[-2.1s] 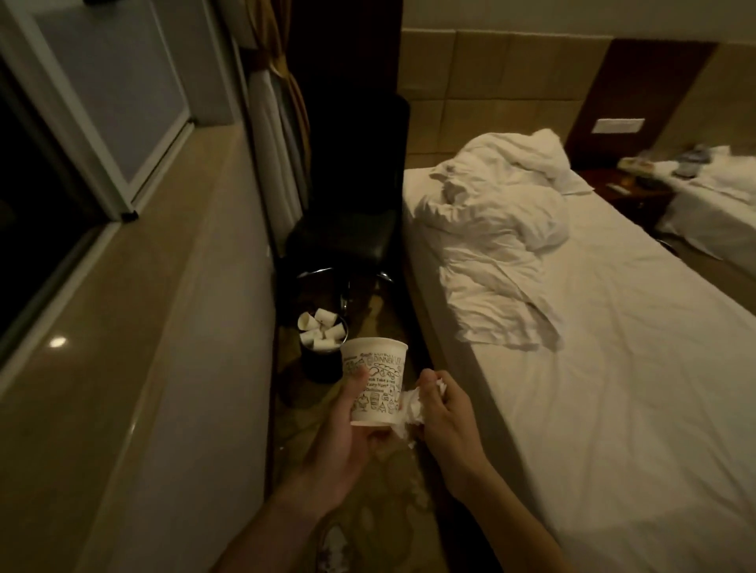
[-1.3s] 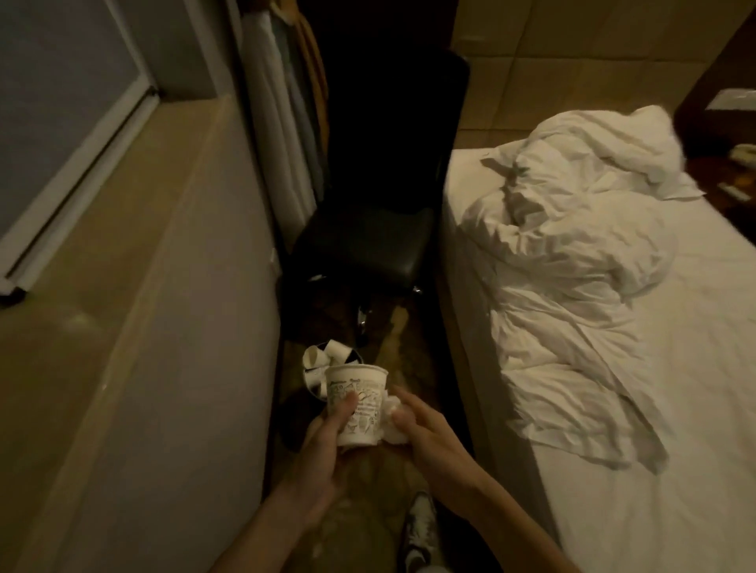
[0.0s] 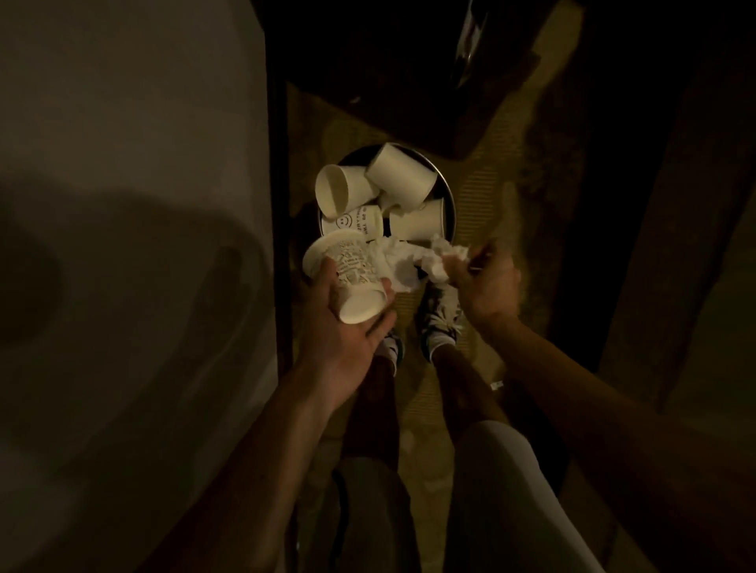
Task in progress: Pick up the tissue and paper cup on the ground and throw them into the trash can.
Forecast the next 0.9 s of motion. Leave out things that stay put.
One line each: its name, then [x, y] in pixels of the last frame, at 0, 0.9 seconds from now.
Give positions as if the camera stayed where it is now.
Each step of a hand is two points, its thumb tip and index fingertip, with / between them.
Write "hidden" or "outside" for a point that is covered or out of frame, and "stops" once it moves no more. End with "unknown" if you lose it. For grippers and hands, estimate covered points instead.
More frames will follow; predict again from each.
printed paper cup: [348, 274] [372, 226]
left hand: [339, 265]/[356, 270] [390, 250]/[362, 213]
right hand: [449, 256]/[465, 256] [406, 220]/[405, 229]

